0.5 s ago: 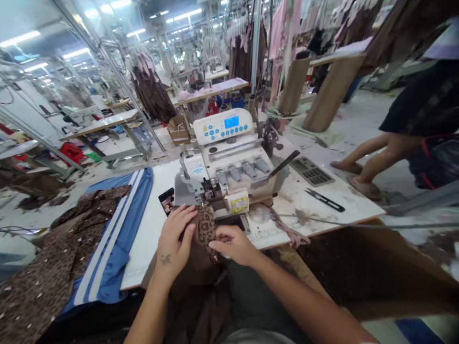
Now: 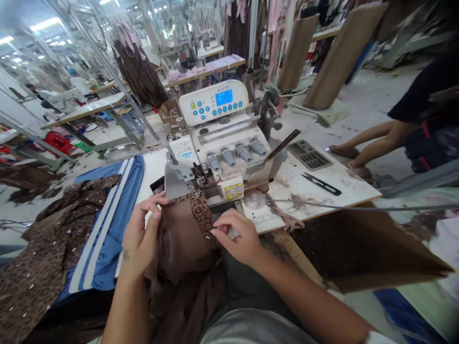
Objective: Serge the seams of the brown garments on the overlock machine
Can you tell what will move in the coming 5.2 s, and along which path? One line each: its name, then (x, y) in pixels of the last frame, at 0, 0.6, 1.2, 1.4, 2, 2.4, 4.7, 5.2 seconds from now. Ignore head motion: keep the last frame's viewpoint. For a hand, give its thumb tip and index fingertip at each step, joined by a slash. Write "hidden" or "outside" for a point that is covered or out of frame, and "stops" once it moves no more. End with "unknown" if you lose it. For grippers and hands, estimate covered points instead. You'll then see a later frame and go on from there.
brown garment with leopard-print side: (185, 253) (192, 255) (191, 245) (191, 241) (188, 225) (182, 233) (162, 256) (137, 261)
left hand: (167, 206)/(169, 208) (195, 204)/(190, 207) (190, 195)/(186, 194) (190, 191)/(184, 189) (176, 167)/(172, 168) (174, 258)/(165, 247) unknown
right hand: (209, 227)/(210, 224) (212, 234)/(214, 243) (199, 245)/(219, 253) (201, 237)/(216, 249) (205, 237)/(217, 251) (199, 243)/(216, 255) (200, 246)/(220, 257) (200, 235)/(219, 245)

